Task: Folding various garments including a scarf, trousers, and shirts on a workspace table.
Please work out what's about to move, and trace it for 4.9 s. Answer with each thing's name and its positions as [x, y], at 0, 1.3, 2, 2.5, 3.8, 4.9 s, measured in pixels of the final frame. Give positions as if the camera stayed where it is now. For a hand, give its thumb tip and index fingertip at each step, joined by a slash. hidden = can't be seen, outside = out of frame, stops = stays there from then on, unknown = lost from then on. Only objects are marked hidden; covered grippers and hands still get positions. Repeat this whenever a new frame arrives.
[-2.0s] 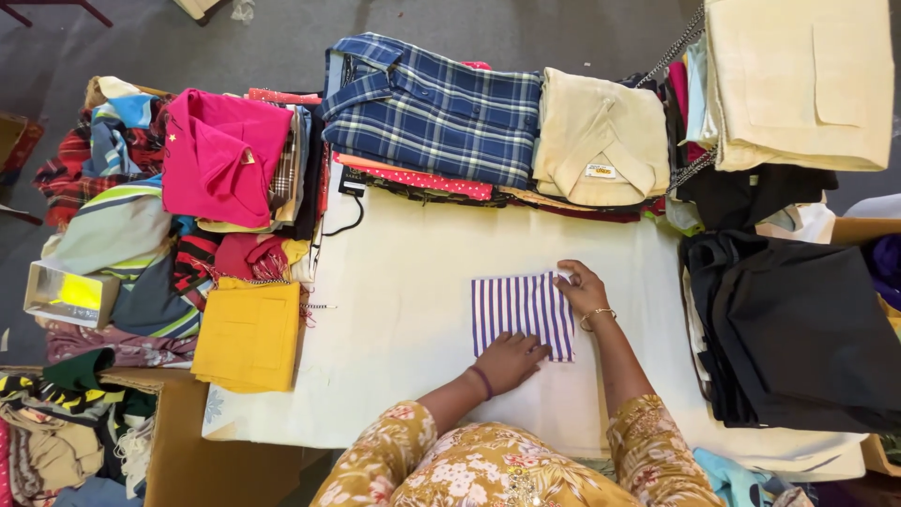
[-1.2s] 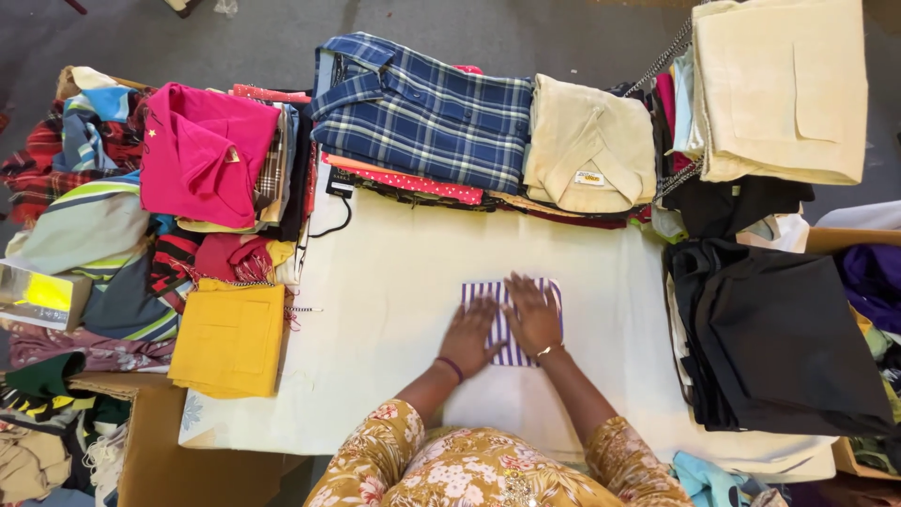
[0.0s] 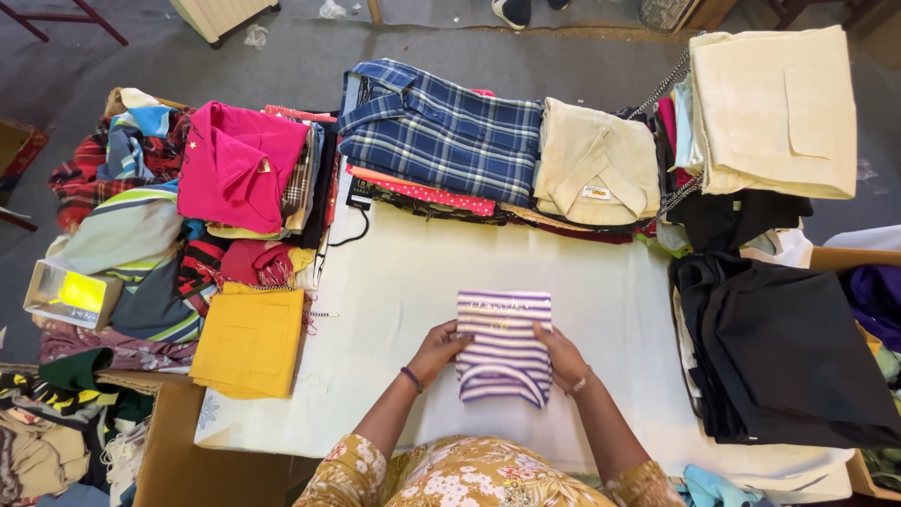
purple and white striped shirt: [503, 346] [376, 378] [250, 319] stops
pink polka dot trousers: hidden outside outside outside hidden [452, 415]
left hand: [471, 339]/[474, 327] [357, 402]/[350, 357] [214, 345]/[214, 310] [42, 432]/[16, 438] unknown
right hand: [533, 328]/[519, 327] [410, 414]/[417, 363] [287, 360]/[275, 335] [357, 403]/[354, 392] [376, 405]/[374, 394] [435, 362]/[426, 349]

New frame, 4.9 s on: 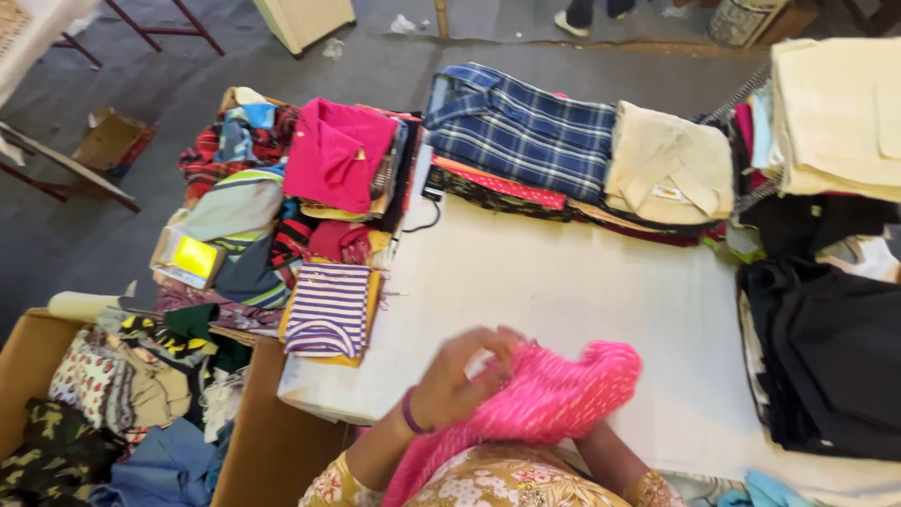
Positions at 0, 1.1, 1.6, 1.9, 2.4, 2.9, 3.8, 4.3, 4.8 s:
pink polka dot trousers: [535, 401] [626, 382] [583, 391] [537, 360] [520, 387] [738, 355] [691, 322] [519, 312] [510, 315]
left hand: [502, 371]/[503, 358] [608, 347]/[621, 345] [582, 381]/[576, 320] [470, 333]/[470, 321] [501, 412]/[467, 356] [683, 326]/[682, 282] [537, 240]/[548, 230] [421, 264]/[433, 264] [450, 352]/[444, 333]
right hand: [510, 354]/[499, 343] [721, 312]/[661, 290] [600, 375]/[582, 350] [619, 331]/[610, 329] [594, 370]/[583, 356] [759, 386]/[764, 362] [835, 373]/[856, 366] [529, 426]/[519, 391] [545, 403]/[545, 359]

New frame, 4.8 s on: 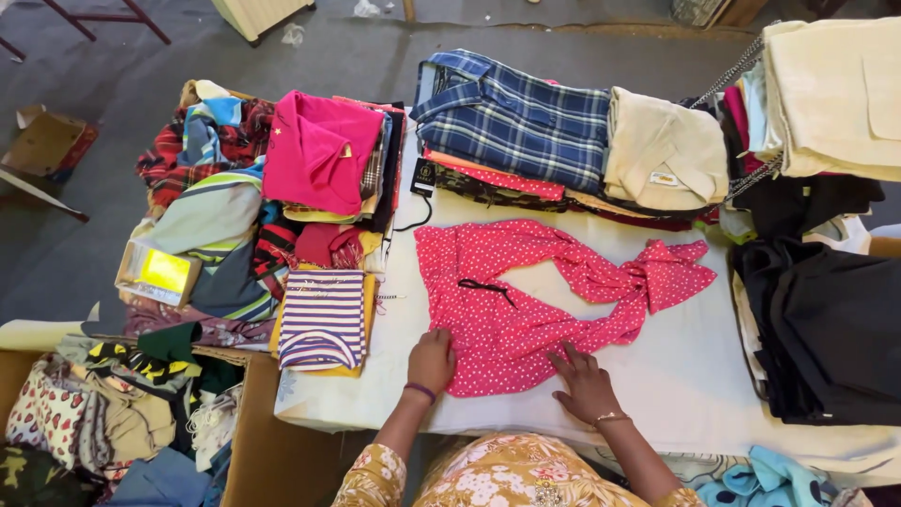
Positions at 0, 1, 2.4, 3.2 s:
pink polka dot trousers: [514, 310] [488, 295] [497, 297] [483, 311]
left hand: [456, 352]/[448, 333] [273, 245]/[260, 262] [291, 303]/[296, 283] [396, 280]/[400, 269]
right hand: [555, 395]/[551, 352] [613, 419]/[602, 398] [707, 351]/[707, 336] [703, 348]/[725, 343]

